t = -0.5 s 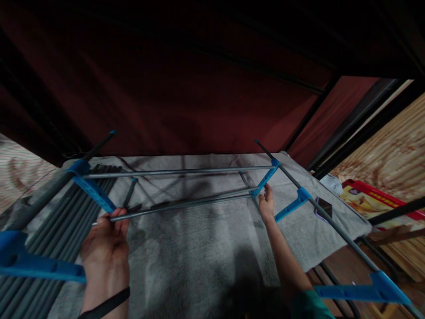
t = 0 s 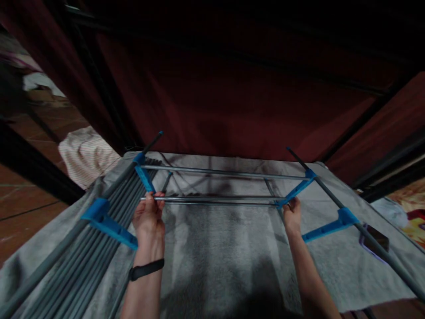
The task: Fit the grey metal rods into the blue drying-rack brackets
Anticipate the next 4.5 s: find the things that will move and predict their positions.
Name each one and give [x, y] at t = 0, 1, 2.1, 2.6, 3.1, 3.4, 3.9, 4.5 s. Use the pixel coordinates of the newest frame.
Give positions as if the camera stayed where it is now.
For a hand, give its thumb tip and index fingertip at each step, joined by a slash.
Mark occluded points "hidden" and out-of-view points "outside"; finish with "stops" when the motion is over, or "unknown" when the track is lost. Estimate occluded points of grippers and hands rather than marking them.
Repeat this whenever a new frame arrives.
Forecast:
grey metal rod: [214, 199] [220, 193] [216, 193] [217, 189] [217, 190] [218, 193] [217, 188] [217, 192]
rack side frame with blue brackets: [112, 228] [112, 228] [109, 230] [107, 227] [104, 226] stops
left hand: [150, 195]/[152, 195] [156, 185]/[146, 190] [157, 187]/[139, 181] [152, 180]/[148, 176] [151, 180]/[146, 176] [152, 182]/[148, 178] stops
right hand: [284, 204]/[290, 196] [281, 202]/[288, 196] [187, 193]/[174, 186] [190, 189]/[173, 180] [190, 189]/[173, 180] [190, 193]/[173, 186] [191, 187]/[173, 178] [191, 193]/[173, 185]

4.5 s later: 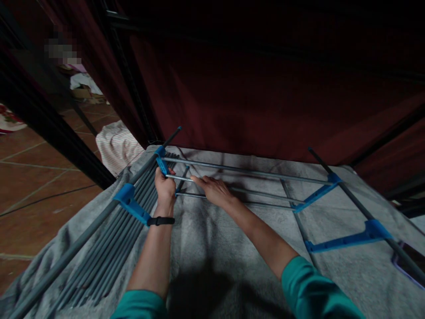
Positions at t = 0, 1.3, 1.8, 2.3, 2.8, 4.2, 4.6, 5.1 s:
right hand: [207, 187]/[191, 179] [181, 185]/[167, 174] [183, 181]/[169, 171] [180, 180]/[169, 170] [179, 179]/[169, 170] [186, 184]/[173, 177] [180, 183]/[175, 180] [166, 184]/[173, 180]

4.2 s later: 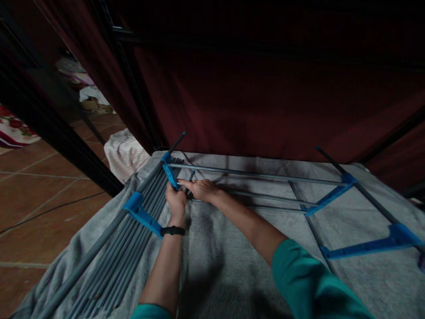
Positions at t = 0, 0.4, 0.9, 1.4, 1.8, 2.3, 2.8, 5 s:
grey metal rod: [242, 193] [241, 193] [242, 193] [242, 194] [243, 204] [243, 206] [243, 206] [240, 202]
rack side frame with blue brackets: [144, 217] [143, 216] [144, 216] [144, 219] [152, 219] [149, 216] [150, 216] [176, 220]
left hand: [182, 189]/[179, 183] [183, 186]/[180, 185] [186, 187]/[181, 189] [186, 189]/[181, 189] [186, 193]/[185, 189] [186, 192]/[185, 186] [187, 193]/[187, 189] [220, 203]/[222, 200]
right hand: [193, 188]/[180, 182] [187, 188]/[181, 185] [173, 189]/[179, 185] [178, 189]/[179, 187] [187, 195]/[186, 195] [187, 194]/[185, 194] [186, 192]/[184, 191] unknown

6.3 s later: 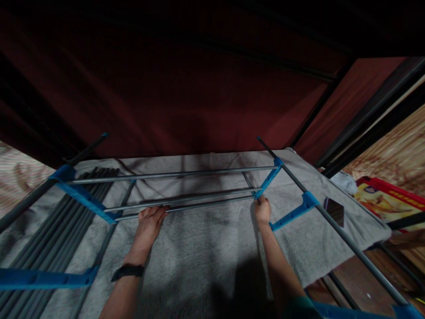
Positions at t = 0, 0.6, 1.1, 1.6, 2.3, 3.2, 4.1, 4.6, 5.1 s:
rack side frame with blue brackets: [39, 279] [39, 279] [39, 279] [39, 279] [39, 279] [39, 279] [39, 279] [10, 290] [11, 290]
left hand: [166, 214]/[170, 210] [163, 215]/[167, 212] [163, 215]/[166, 211] [163, 215]/[167, 212] [164, 214]/[168, 211] [160, 217]/[163, 213] [116, 233]/[110, 227] [109, 229]/[108, 225] [110, 229]/[108, 226]
right hand: [258, 202]/[256, 198] [256, 202]/[254, 199] [256, 202]/[254, 199] [256, 202]/[253, 199] [255, 202]/[253, 199] [254, 203]/[254, 199] [225, 207]/[221, 203] stops

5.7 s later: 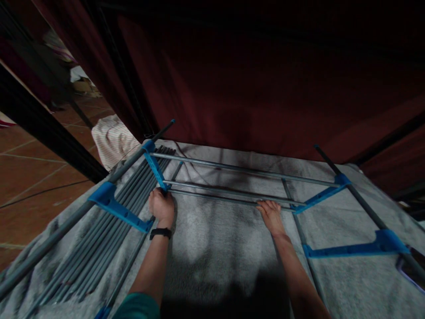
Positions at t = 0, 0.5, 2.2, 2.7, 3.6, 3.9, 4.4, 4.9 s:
rack side frame with blue brackets: [121, 212] [121, 211] hidden [131, 218] [128, 216] [125, 215] [129, 209] [133, 205]
right hand: [258, 208]/[255, 205] [258, 208]/[256, 206] [298, 219]/[300, 208] [298, 218]/[298, 208] [298, 218]/[301, 210] [296, 217]/[305, 209] [296, 217]/[306, 209] [290, 216]/[307, 210]

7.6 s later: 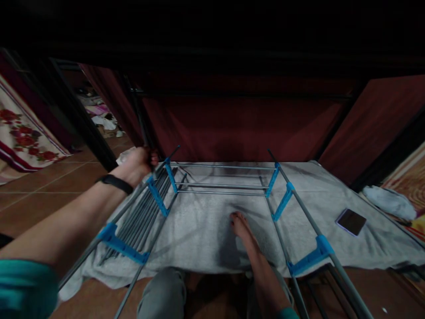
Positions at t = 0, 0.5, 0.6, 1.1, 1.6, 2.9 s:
grey metal rod: hidden [205, 179] [215, 190] [209, 208] [215, 210] [225, 209]
left hand: [156, 141]/[161, 142] [194, 216]/[194, 212] [191, 220]/[193, 216] [183, 221]/[191, 214] [198, 215]/[205, 213] [209, 212]/[214, 209]
right hand: [234, 224]/[229, 218] [233, 211]/[231, 207] [231, 208]/[230, 204] [239, 200]/[238, 198] [241, 203]/[243, 205] [248, 207]/[248, 206]

